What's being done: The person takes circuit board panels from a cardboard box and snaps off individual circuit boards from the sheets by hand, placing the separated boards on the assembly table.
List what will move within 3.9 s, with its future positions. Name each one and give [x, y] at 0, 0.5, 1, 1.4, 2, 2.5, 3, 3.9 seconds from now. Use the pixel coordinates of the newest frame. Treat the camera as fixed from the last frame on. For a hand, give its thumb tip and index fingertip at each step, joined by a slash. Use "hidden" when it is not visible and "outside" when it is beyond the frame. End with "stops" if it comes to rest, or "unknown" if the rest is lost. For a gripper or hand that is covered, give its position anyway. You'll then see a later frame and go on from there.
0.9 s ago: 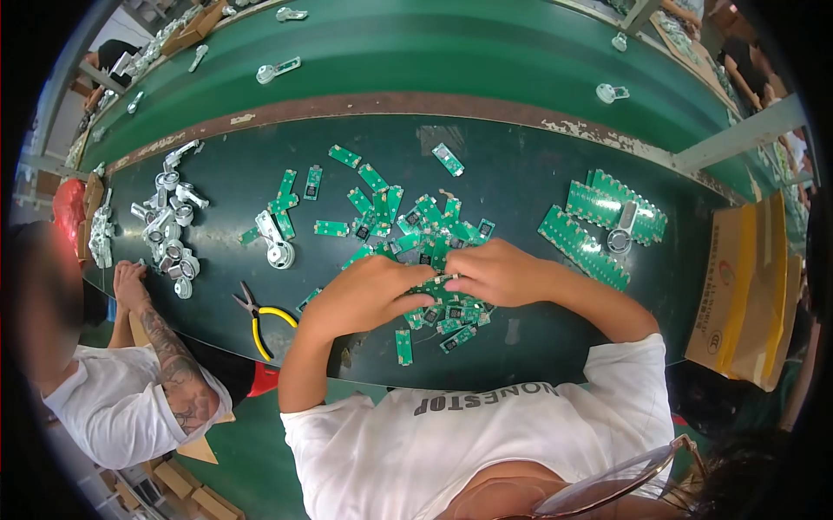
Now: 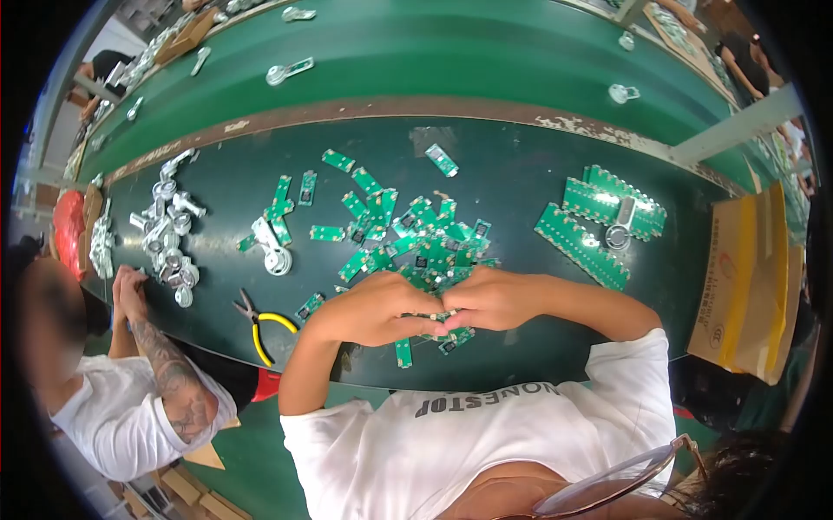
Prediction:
green circuit board panel piece: [439, 313] [423, 280] [426, 280] [428, 279] [435, 301] [434, 313] [426, 298] [434, 273]
left hand: [439, 330]/[431, 324] [429, 295]/[422, 286] [456, 278]/[421, 193] [412, 303]/[414, 259] [422, 312]/[422, 298] [429, 331]/[425, 317] [433, 315]/[432, 298] [438, 292]/[429, 246]
right hand: [450, 331]/[469, 315] [450, 279]/[451, 281] [432, 309]/[430, 271] [443, 289]/[429, 265] [451, 323]/[455, 286] [453, 330]/[450, 317] [447, 310]/[460, 295] [445, 287]/[454, 261]

